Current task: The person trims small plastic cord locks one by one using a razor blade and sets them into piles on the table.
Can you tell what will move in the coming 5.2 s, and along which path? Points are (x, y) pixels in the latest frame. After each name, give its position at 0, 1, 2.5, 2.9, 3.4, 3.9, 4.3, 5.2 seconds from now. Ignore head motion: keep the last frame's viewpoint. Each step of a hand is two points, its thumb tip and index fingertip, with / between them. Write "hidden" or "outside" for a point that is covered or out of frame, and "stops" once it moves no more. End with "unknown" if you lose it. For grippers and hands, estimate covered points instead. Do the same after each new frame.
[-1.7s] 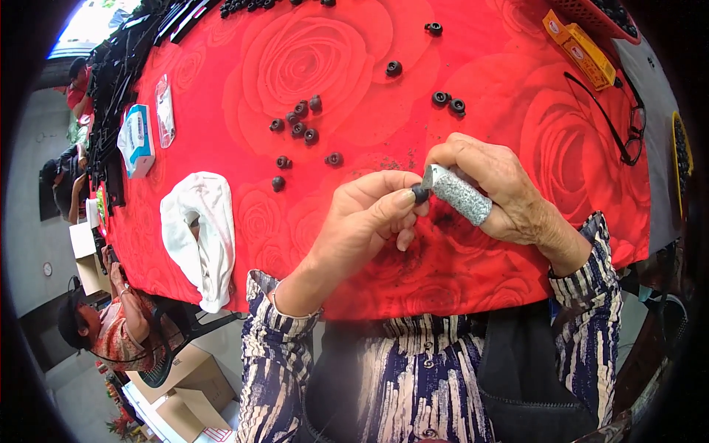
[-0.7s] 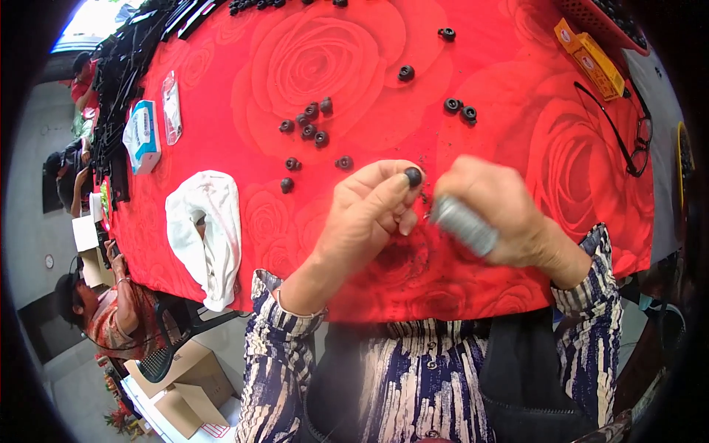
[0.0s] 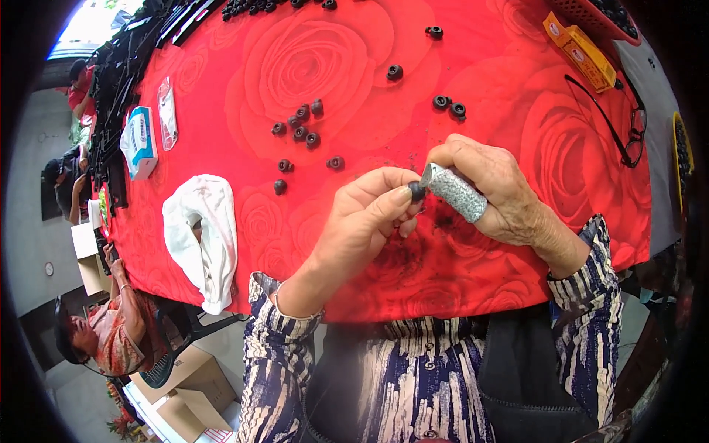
razor blade with wrapped handle: (428, 176) (428, 177) (455, 218) (458, 112) (467, 199) (464, 216) (466, 243) (429, 181)
black plastic cord lock: (417, 192) hidden (407, 184) (332, 145) (323, 157) stops
black plastic cord lock: (458, 110) (458, 110) (458, 110) (448, 147) (433, 198) (429, 211) (421, 209) (421, 199)
right hand: (434, 188)/(436, 166) (434, 191)/(436, 169) (440, 185)/(448, 162) (452, 117)/(467, 104) (430, 210)/(431, 182) (429, 229)/(422, 197) (433, 229)/(426, 199) (440, 193)/(436, 171)

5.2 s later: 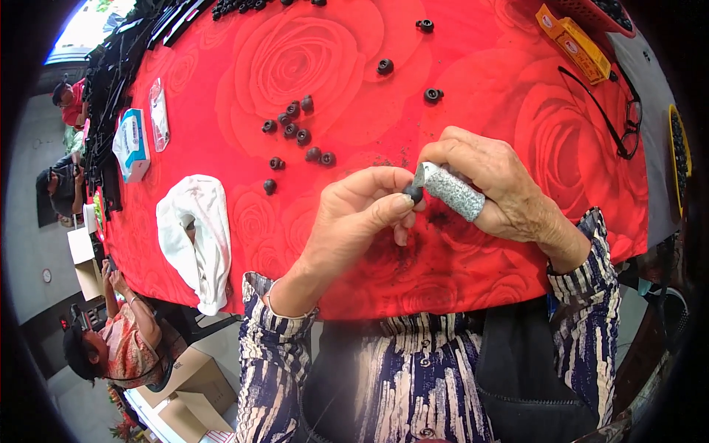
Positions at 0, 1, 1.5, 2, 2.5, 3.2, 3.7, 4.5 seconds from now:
razor blade with wrapped handle: (421, 175) (421, 219) (435, 209) (445, 184) (425, 177) (424, 184) (431, 171) (422, 177)
black plastic cord lock: (413, 194) (398, 183) (419, 197) (419, 200) (420, 198) (420, 202) (400, 182) (417, 194)
left hand: (401, 198)/(415, 182) (383, 189)/(403, 178) (402, 192)/(422, 184) (403, 197)/(422, 190) (402, 197)/(420, 186) (403, 199)/(422, 190) (386, 184)/(401, 172) (399, 193)/(413, 179)
right hand: (433, 187)/(427, 165) (434, 220)/(428, 201) (423, 216)/(414, 179) (433, 207)/(435, 174) (434, 186)/(433, 167) (433, 197)/(433, 178) (437, 177)/(436, 164) (428, 180)/(430, 165)

